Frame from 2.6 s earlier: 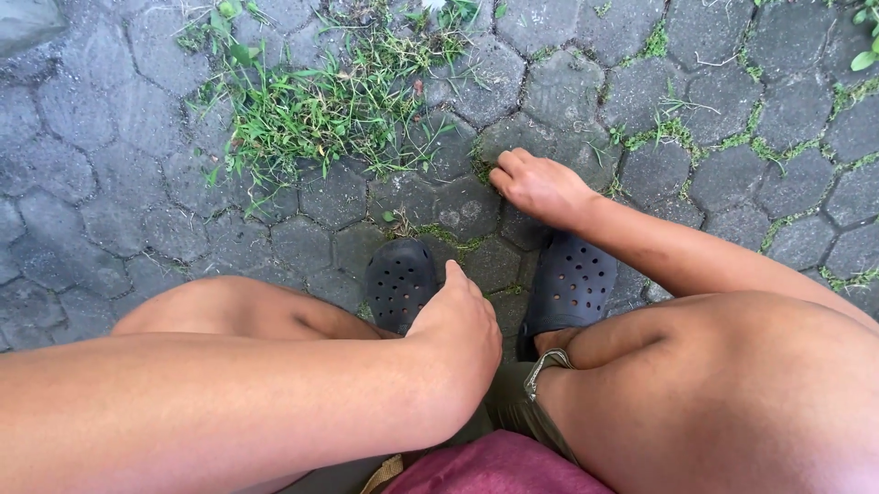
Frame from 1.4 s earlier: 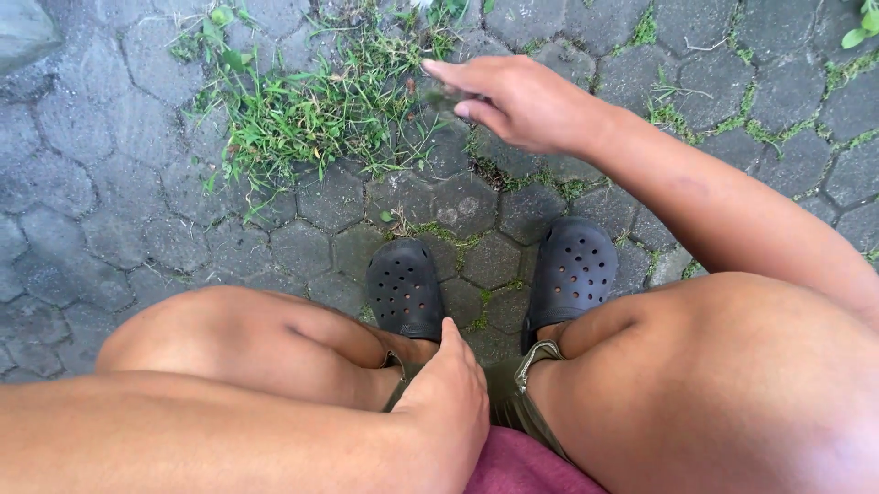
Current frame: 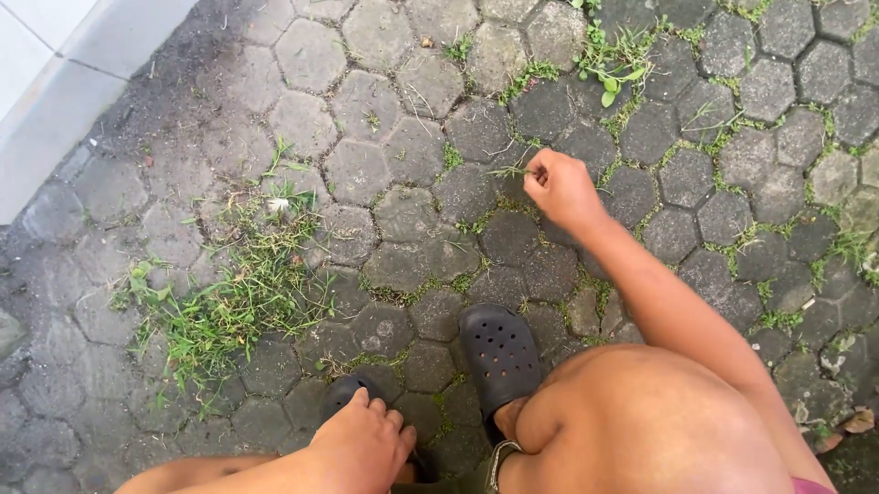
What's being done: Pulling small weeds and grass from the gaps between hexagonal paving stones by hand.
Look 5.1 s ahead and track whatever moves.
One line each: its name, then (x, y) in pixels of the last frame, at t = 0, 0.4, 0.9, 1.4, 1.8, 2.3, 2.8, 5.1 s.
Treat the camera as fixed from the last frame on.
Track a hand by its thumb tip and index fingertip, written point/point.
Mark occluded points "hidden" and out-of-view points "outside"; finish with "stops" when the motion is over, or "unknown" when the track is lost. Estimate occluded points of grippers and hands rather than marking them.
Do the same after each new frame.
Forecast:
broad-leaved weed: (613, 84) (613, 84) (613, 84) (613, 84) (613, 84) (613, 84) (613, 84) (599, 28)
left hand: (398, 482)/(414, 429) (400, 458)/(409, 428) (389, 455)/(404, 428) (391, 442)/(407, 422) (394, 442)/(406, 415) (388, 436)/(406, 413) (392, 442)/(409, 412) (389, 411)/(406, 385)
right hand: (529, 178)/(530, 183) (502, 209)/(509, 206) (544, 199)/(545, 200) (557, 206)/(530, 202) (546, 198)/(564, 176) (566, 184)/(567, 189) (563, 178)/(555, 161) (599, 37)/(584, 33)

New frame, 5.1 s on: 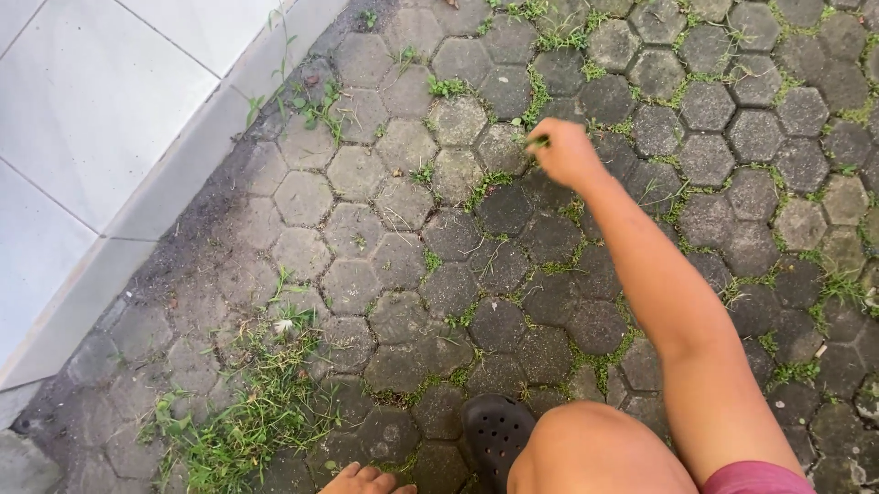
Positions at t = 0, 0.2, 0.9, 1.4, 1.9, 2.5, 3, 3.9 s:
broad-leaved weed: (536, 143) (488, 186) (507, 173) (525, 152) hidden hidden (493, 186) (382, 317)
right hand: (537, 150)/(525, 148) (478, 199)/(482, 169) (488, 187)/(502, 160) (526, 149)/(529, 167) (469, 206)/(469, 186) (471, 212)/(471, 200) (481, 192)/(481, 193) (349, 294)/(342, 299)

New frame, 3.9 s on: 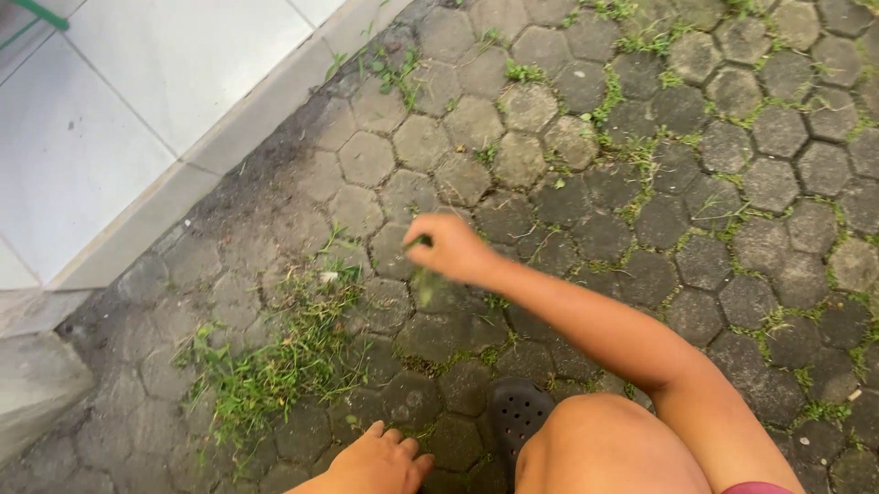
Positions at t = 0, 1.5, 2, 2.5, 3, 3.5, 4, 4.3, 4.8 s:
broad-leaved weed: (426, 284) (384, 334) stops
small green weed tuft: (488, 155) (492, 153) (515, 127) hidden hidden hidden hidden hidden hidden
left hand: outside/(430, 464) (425, 481)/(431, 452) (436, 490)/(436, 461) (456, 473)/(458, 447) (541, 470)/(526, 417) (553, 309)/(547, 306) (542, 267)/(536, 254) (486, 335)/(485, 309) (529, 309)/(524, 279)
right hand: (409, 250)/(402, 253) (488, 160)/(498, 152) (530, 136)/(519, 134) (425, 262)/(401, 245) (534, 140)/(511, 130) (473, 69)/(468, 81) (375, 104)/(395, 62) (401, 82)/(410, 79) (418, 101)/(404, 63)

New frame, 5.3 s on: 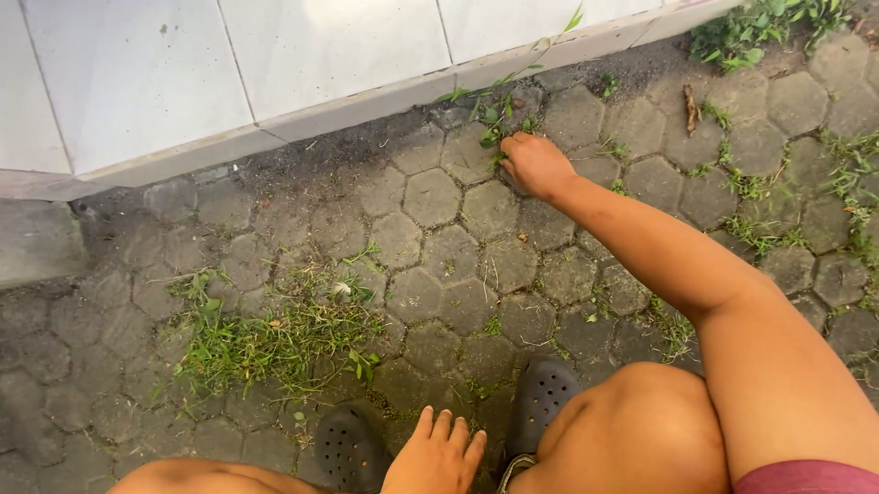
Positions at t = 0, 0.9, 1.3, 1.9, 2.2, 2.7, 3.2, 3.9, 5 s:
leafy weed sprig: (494, 119) (494, 119) (494, 119) (523, 106) (471, 150) (432, 225) stops
long grass stalk with narrow leaves: (549, 44) (549, 44) (549, 44) (549, 44) (549, 44) (542, 46) (489, 123) (452, 111) (452, 111)
left hand: (479, 481)/(487, 435) (479, 470)/(483, 435) (474, 467)/(477, 436) (467, 467)/(472, 437) (475, 472)/(477, 440) (473, 477)/(480, 441) (472, 471)/(476, 436) (472, 469)/(479, 437) (478, 473)/(480, 438)
right hand: (503, 164)/(511, 161) (450, 243)/(427, 220) (488, 147)/(508, 97) (526, 97)/(530, 105) (476, 153)/(484, 165) (473, 94)/(495, 92) (456, 144)/(472, 162) (480, 106)/(486, 115) (427, 146)/(468, 108)

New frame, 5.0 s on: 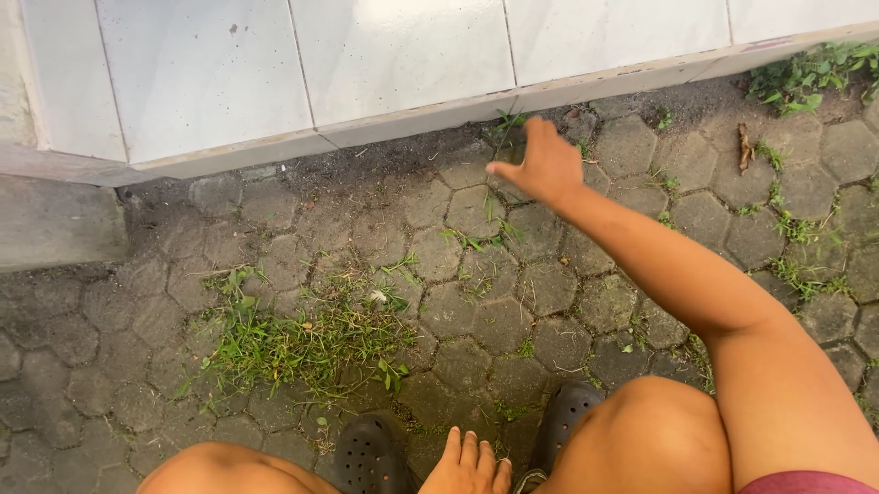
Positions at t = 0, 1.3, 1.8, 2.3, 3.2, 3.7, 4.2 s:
long grass stalk with narrow leaves: (508, 129) (508, 129) (486, 148) (481, 221) stops
right hand: (482, 165)/(524, 131) (500, 140)/(540, 116) (495, 145)/(496, 160) (495, 165)/(515, 136) (576, 158)/(584, 159) (570, 207)/(563, 202) (597, 136)/(606, 127)

